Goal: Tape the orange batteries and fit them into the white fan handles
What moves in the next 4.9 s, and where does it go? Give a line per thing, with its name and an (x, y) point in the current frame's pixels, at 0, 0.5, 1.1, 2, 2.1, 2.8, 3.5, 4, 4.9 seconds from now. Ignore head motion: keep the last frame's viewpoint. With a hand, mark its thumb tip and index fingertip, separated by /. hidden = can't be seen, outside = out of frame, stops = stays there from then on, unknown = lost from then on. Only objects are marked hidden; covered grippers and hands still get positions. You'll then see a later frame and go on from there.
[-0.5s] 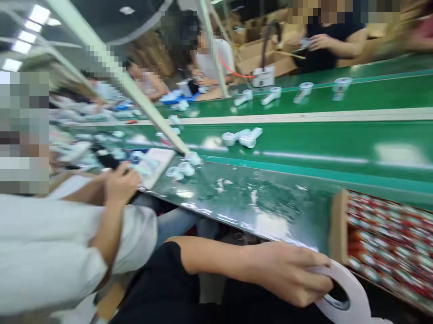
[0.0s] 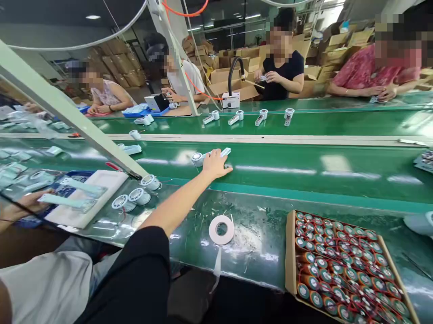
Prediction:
white tape roll: (221, 229) (221, 229) (221, 229) (224, 223) (224, 225) (258, 262) (263, 270) (274, 288) (295, 279)
white fan handle: (221, 157) (264, 162) (268, 164) (300, 165) stops
orange battery: hidden (422, 213) (279, 165) (310, 169) stops
orange battery: hidden hidden hidden hidden hidden hidden (315, 289) (316, 270) (333, 258)
left hand: (230, 170)/(225, 160) (255, 172)/(259, 169) (268, 158)/(267, 160) (214, 238)/(220, 232) (218, 239)/(223, 231) (250, 281)/(258, 276) (253, 289)/(263, 285) (250, 292)/(270, 300) (308, 316)/(319, 305)

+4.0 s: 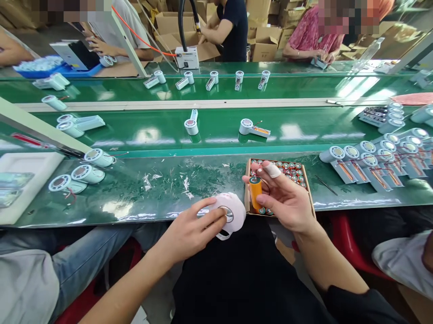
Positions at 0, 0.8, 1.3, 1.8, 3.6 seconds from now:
white tape roll: (229, 213) (242, 203) (178, 185) stops
white fan handle: (192, 123) (192, 123) (192, 123) (223, 127) (289, 128)
orange battery: (256, 193) (267, 185) (337, 189) hidden (296, 131)
left hand: (212, 221)/(226, 221) (251, 222)/(256, 211) (180, 181)/(181, 174) (218, 134)/(218, 132) (196, 144)/(195, 141)
right hand: (258, 199)/(263, 163) (270, 191)/(297, 172) (346, 180)/(390, 167) unknown

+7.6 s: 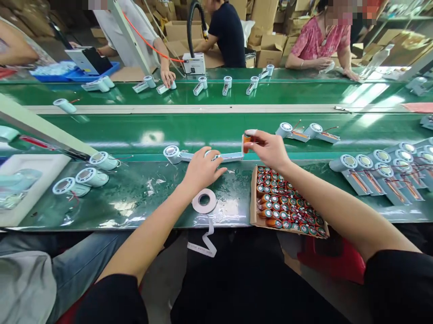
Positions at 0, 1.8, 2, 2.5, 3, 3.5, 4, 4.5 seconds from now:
white tape roll: (204, 201) (198, 201) (214, 200) (184, 207) (212, 214) (236, 220) (239, 213) hidden
white fan handle: (222, 156) (271, 133) (306, 133) stops
orange battery: (249, 141) hidden (314, 136) stops
orange battery: hidden hidden hidden hidden hidden (273, 220) (265, 212) (275, 192)
left hand: (223, 171)/(221, 166) (194, 214)/(199, 207) (201, 211)/(207, 205) (185, 219)/(195, 212) unknown
right hand: (246, 147)/(243, 138) (268, 137)/(273, 140) (224, 261)/(231, 257) (203, 280)/(220, 281) (266, 213)/(265, 213) (275, 220)/(274, 200) (256, 212)/(246, 196) (268, 187)/(263, 168)

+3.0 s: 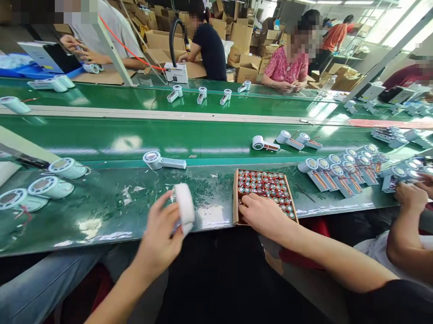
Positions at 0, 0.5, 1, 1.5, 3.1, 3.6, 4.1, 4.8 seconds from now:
white tape roll: (196, 217) (219, 221) (221, 214) hidden hidden (174, 216) (174, 216) (182, 203)
white fan handle: (162, 161) (162, 161) (162, 161) (162, 161) (241, 148) (248, 158) (249, 143) (265, 142)
orange battery: hidden (251, 215) (242, 210) (250, 191) (249, 146) (251, 157) (255, 145) (272, 145)
right hand: (247, 214)/(246, 214) (254, 216)/(252, 198) (238, 211)/(228, 198) (247, 187)/(243, 171) (250, 147)/(250, 145) (252, 163)/(251, 159) (255, 149)/(252, 147) (190, 278)/(188, 296)

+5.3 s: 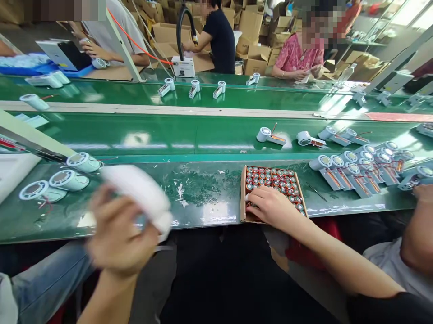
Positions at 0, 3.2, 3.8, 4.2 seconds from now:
white tape roll: (137, 193) (147, 195) hidden hidden
white fan handle: hidden (214, 156) (241, 131) (240, 128)
white fan handle: hidden (209, 185) (219, 149) (219, 149)
orange battery: hidden (303, 170) (287, 133) (278, 112)
left hand: (166, 216)/(168, 213) (224, 192)/(224, 172) (234, 145)/(229, 146) (233, 139)/(231, 140)
right hand: (253, 206)/(252, 205) (296, 179)/(296, 173) unknown

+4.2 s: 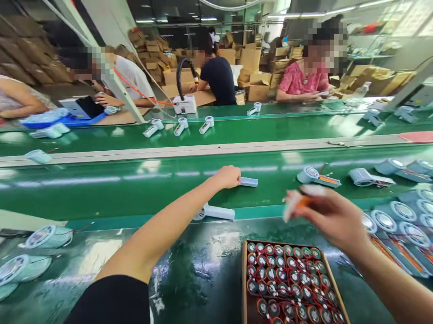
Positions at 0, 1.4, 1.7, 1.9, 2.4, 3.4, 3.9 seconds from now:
white tape roll: hidden (135, 284) (145, 292) (152, 299) (178, 321) outside (178, 311)
white fan handle: (242, 181) (245, 243) stops
orange battery: (298, 203) (260, 234) stops
left hand: (237, 182)/(235, 184) (134, 313)/(147, 281) unknown
right hand: (293, 210)/(293, 196) outside outside outside (283, 310)/(272, 303) outside/(297, 308) unknown

